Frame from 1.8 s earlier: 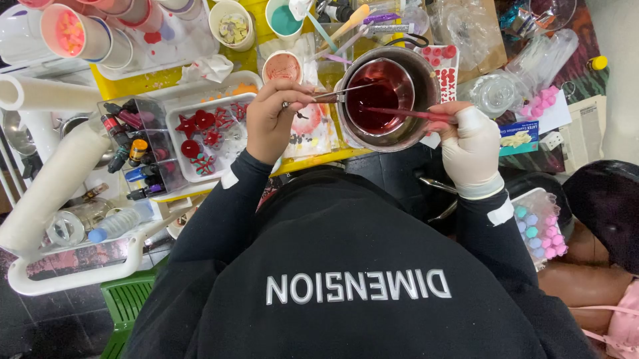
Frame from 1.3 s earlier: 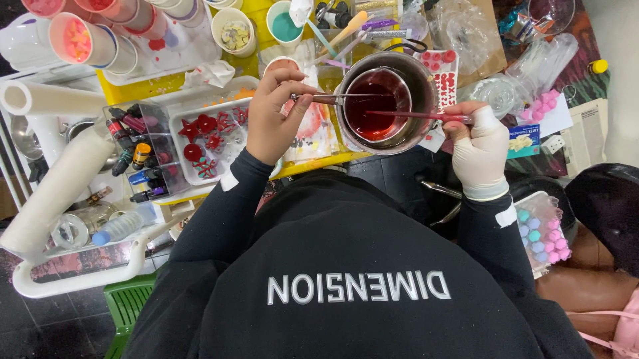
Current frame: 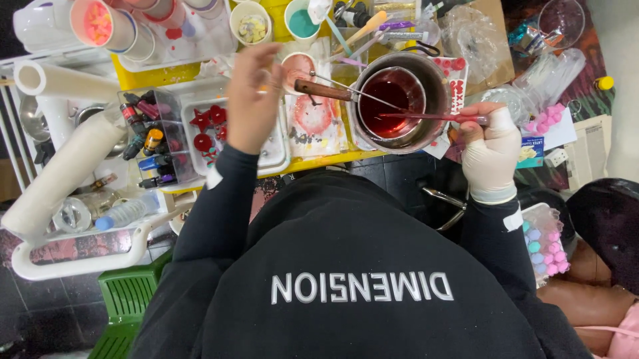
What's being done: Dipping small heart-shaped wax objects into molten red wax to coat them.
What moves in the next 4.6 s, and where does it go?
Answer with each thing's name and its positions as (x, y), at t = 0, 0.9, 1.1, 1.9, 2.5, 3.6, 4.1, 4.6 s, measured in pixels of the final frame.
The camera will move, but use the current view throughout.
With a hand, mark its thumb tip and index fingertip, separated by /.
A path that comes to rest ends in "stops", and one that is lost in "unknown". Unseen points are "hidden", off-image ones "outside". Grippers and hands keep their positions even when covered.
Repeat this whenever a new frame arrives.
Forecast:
red-stained plastic pipette: (435, 117) (439, 110) (437, 111) (432, 112) (429, 115) (453, 139) (425, 150) (412, 155)
small clear heart-shaped mold: hidden hidden hidden (270, 157) (323, 165) (362, 136) (351, 145) (350, 142)
left hand: (282, 66)/(277, 48) (256, 141)/(250, 144) (256, 141)/(249, 145) (250, 140)/(258, 148) (321, 182)/(327, 150) (368, 157)/(360, 120) (358, 163)/(348, 128) (357, 163)/(348, 129)
right hand: (462, 117)/(467, 112) (467, 109)/(471, 107) (466, 112)/(469, 107) (458, 110)/(461, 103) (452, 115)/(458, 107) (506, 158)/(506, 140) (461, 174)/(473, 155) (426, 177)/(447, 162)

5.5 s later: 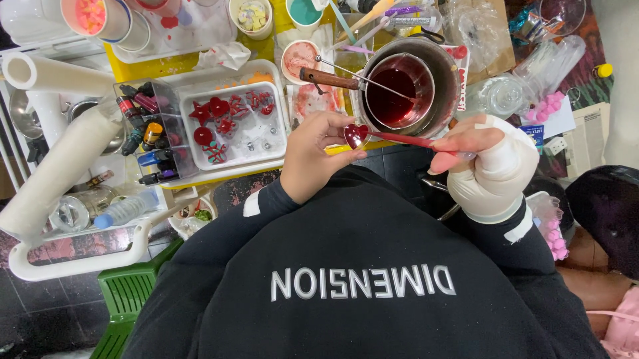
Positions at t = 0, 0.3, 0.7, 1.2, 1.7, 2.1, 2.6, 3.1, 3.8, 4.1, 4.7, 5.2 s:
red-stained plastic pipette: (417, 142) (419, 143) (422, 146) (458, 122) (430, 120) (430, 117) (433, 117) (428, 113) (438, 110) (467, 109) (445, 142) (440, 144)
right hand: (416, 156)/(449, 144) (418, 159)/(450, 147) (416, 162)/(452, 149) (490, 125)/(505, 127) (442, 113)/(452, 119) (445, 110)/(454, 115) (445, 110)/(455, 110) (447, 112)/(454, 106) (468, 111)/(470, 106) (512, 126)/(513, 110) (481, 163)/(484, 148) (463, 163)/(480, 152)

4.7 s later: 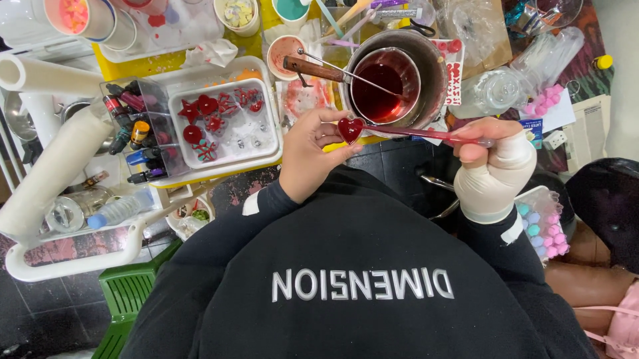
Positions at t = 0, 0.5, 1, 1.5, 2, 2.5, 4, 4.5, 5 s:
red-stained plastic pipette: (429, 134) (424, 137) (420, 139) (424, 143) (436, 144) (442, 117) (422, 113) (424, 113) (417, 108)
small clear heart-shaped mold: (350, 129) (349, 131) (349, 131) (352, 132) (356, 133) (352, 133) (297, 113) (299, 118) (303, 119)
left hand: (358, 148)/(347, 114) (356, 150)/(346, 116) (356, 149)/(346, 115) (358, 150)/(348, 116) (363, 151)/(354, 118) (359, 152)/(349, 119) (304, 136)/(291, 95) (305, 139)/(292, 100) (310, 141)/(298, 102)
right hand: (464, 154)/(468, 139) (447, 155)/(465, 143) (438, 159)/(460, 144) (441, 164)/(468, 148) (468, 167)/(488, 150) (467, 115)/(475, 115) (445, 104)/(447, 110) (440, 104)/(448, 108) (438, 102)/(445, 101)

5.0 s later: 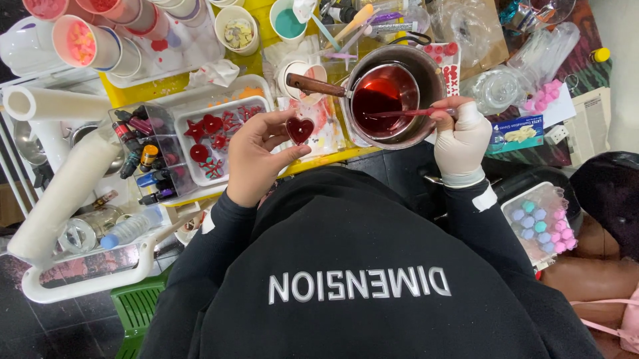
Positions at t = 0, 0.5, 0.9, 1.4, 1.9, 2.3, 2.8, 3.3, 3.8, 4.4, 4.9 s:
red-stained plastic pipette: (411, 113) (414, 110) (420, 103) (454, 97) (433, 128) (422, 128) (415, 130) (416, 130) (415, 133) (427, 132) (430, 104)
small clear heart-shaped mold: (300, 130) (307, 134) (318, 134) (342, 121) (347, 125) (338, 127) (336, 127) (340, 129) (344, 132) (346, 132) (327, 125)
left hand: (308, 151)/(294, 113) (313, 153)/(300, 118) (324, 152)/(311, 119) (348, 141)/(337, 104) (354, 144)/(343, 108) (346, 145)/(336, 109) (344, 145)/(332, 110) (346, 148)/(336, 112) (351, 152)/(341, 115) (352, 152)/(342, 115) (335, 143)/(322, 109)
right hand: (432, 106)/(439, 104) (436, 106)/(442, 101) (460, 101)/(460, 96) (513, 102)/(503, 98) (481, 143)/(481, 127) (464, 144)/(471, 129) (450, 147)/(468, 129) (447, 144)/(471, 128) (444, 149)/(474, 134) (466, 148)/(487, 132) (460, 93)/(468, 102)

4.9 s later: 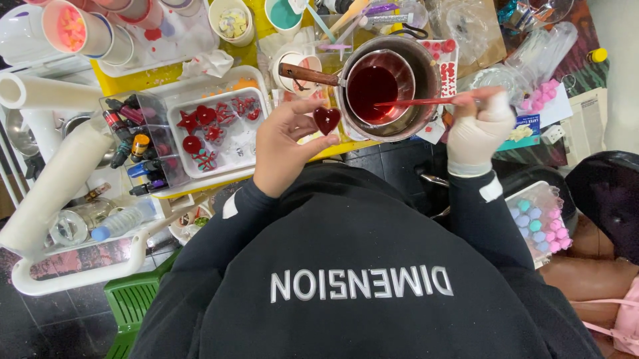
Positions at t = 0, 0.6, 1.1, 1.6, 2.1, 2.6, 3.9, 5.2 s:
red-stained plastic pipette: (429, 101) (413, 106) (413, 100) (417, 89) (426, 91) (444, 93) (410, 108) (412, 103)
small clear heart-shaped mold: (326, 120) (316, 117) (317, 118) (325, 121) (339, 115) (349, 109) (343, 111) (341, 112)
left hand: (334, 138)/(321, 104) (324, 135)/(308, 101) (325, 137)/(311, 103) (332, 140)/(320, 104) (345, 135)/(335, 100) (353, 129)/(343, 93) (350, 131)/(336, 95) (347, 133)/(333, 96)
right hand: (459, 90)/(467, 99) (427, 107)/(440, 101) (449, 106)/(439, 84) (467, 96)/(460, 78) (477, 95)/(475, 91) (493, 101)/(497, 92) (463, 104)/(462, 99) (457, 98)/(460, 98)

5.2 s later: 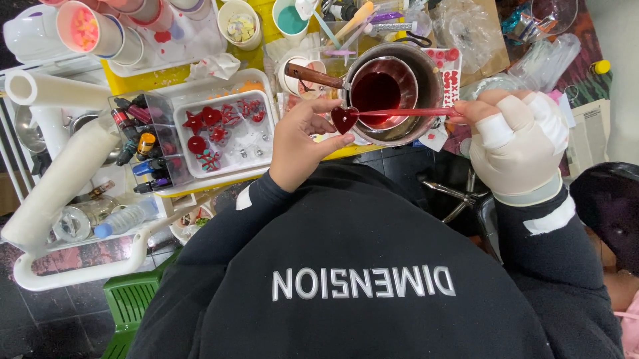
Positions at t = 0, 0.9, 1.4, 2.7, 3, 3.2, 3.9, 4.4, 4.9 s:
red-stained plastic pipette: (414, 112) (409, 115) (409, 106) (416, 101) (431, 91) (430, 93) (451, 94) (417, 113) (409, 111)
small clear heart-shaped mold: (344, 119) (292, 113) (295, 120) (304, 123) (313, 125) (324, 126) (346, 116) (345, 119) (341, 118)
left hand: (350, 139)/(337, 103) (303, 136)/(287, 96) (305, 141)/(290, 105) (312, 143)/(298, 108) (320, 146)/(305, 110) (330, 144)/(318, 110) (350, 138)/(339, 100) (350, 141)/(339, 102) (345, 139)/(334, 102)
right hand: (459, 108)/(462, 109) (444, 113)/(446, 115) (436, 105)/(439, 109) (453, 104)/(448, 96) (481, 100)/(474, 89) (473, 97)/(471, 89) (515, 114)/(508, 99) (474, 112)/(471, 105) (468, 109)/(461, 106)

